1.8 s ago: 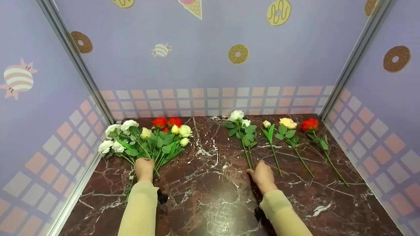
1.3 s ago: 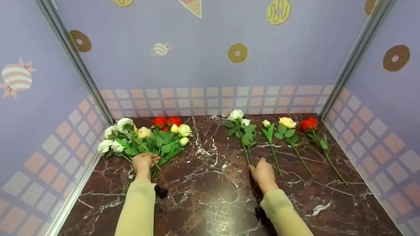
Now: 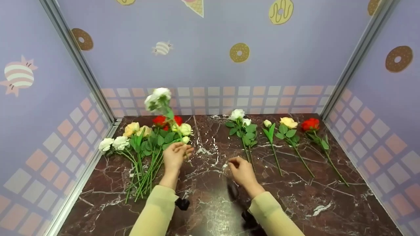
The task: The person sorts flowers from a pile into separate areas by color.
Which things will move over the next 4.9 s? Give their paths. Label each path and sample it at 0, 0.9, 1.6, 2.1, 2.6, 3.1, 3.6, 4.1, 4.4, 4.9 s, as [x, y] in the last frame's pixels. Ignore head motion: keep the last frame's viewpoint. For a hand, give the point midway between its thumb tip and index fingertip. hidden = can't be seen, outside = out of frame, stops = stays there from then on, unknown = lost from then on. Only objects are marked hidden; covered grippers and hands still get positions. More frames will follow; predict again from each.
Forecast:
white flower stem with leaves and bud: [171, 123] [209, 123] [226, 124] [243, 128] [248, 135] [247, 138] stops
left hand: [184, 142] [219, 151] [213, 152] [172, 148] [135, 155] [133, 163] [136, 167] [134, 170] [133, 168] [129, 163]
right hand: [226, 160] [214, 162] [227, 160] [245, 157] [253, 161] [254, 162] [254, 163] [251, 167] stops

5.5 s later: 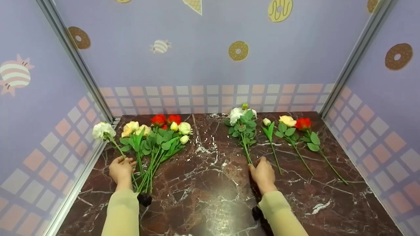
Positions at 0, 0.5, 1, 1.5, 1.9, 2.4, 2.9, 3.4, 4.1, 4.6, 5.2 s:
white two-bloom flower stem: [118, 148] [114, 130] [145, 118] [181, 119] [209, 127] [223, 128] [241, 127] [244, 133] [243, 135] [241, 135] [236, 139]
left hand: [124, 155] [123, 140] [153, 127] [191, 133] [214, 142] [224, 143] [202, 145] [173, 145] [151, 151] stops
right hand: [252, 160] [250, 156] [238, 154] [218, 158] [213, 163] [221, 161] [242, 152] [249, 155] [247, 158] stops

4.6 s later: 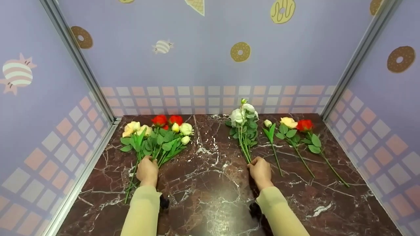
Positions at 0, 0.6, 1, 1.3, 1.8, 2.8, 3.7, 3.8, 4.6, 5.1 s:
white two-bloom flower stem: [242, 136] [237, 140] [237, 142] [244, 132] [251, 134] stops
red rose with broad leaves: [164, 144] [164, 142] [164, 142] [164, 142] [163, 141] [166, 136] [200, 140] [201, 140] [213, 136] [235, 132]
left hand: [152, 156] [153, 153] [153, 154] [152, 153] [153, 152] [163, 146] [204, 150] [206, 151] [198, 152] [165, 155]
right hand: [248, 162] [248, 163] [251, 158] [255, 153] [258, 156] [246, 154] [212, 177] [211, 178] [223, 174] [245, 168]

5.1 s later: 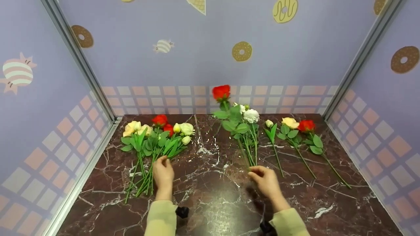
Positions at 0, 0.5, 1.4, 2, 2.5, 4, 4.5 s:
red rose with broad leaves: [236, 132] [269, 130] [334, 137] [331, 148] [332, 151] stops
red rose with wide bloom: [157, 151] [157, 151] [157, 151] [157, 152] [157, 151] [158, 142] [181, 138]
left hand: [165, 155] [156, 155] [153, 157] [151, 156] [152, 156] [158, 143] [184, 142]
right hand: [246, 169] [279, 165] [343, 166] [344, 172] [341, 174] [327, 159] [269, 158]

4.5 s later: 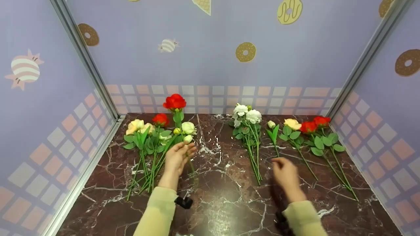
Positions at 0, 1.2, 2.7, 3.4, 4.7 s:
red rose with wide bloom: [184, 136] [211, 148] [229, 142] [264, 136] [337, 146]
left hand: [186, 141] [214, 151] [184, 149] [151, 152] [151, 158]
right hand: [271, 159] [218, 178] [235, 172] [264, 162] [342, 166]

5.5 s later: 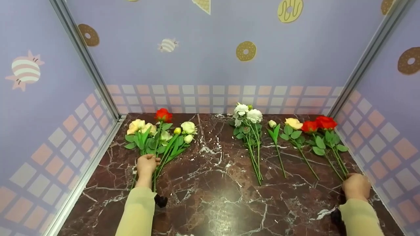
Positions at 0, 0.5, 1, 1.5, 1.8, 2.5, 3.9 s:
red rose with orange-tinted bloom: [157, 146] [157, 145] [160, 140] [173, 133] [184, 131] [209, 137] [241, 134]
left hand: [152, 153] [153, 152] [158, 146] [174, 143] [187, 143] [214, 150] [201, 150]
right hand: [345, 175] [345, 174] [327, 158] [290, 154] [267, 159] [229, 168] [244, 169]

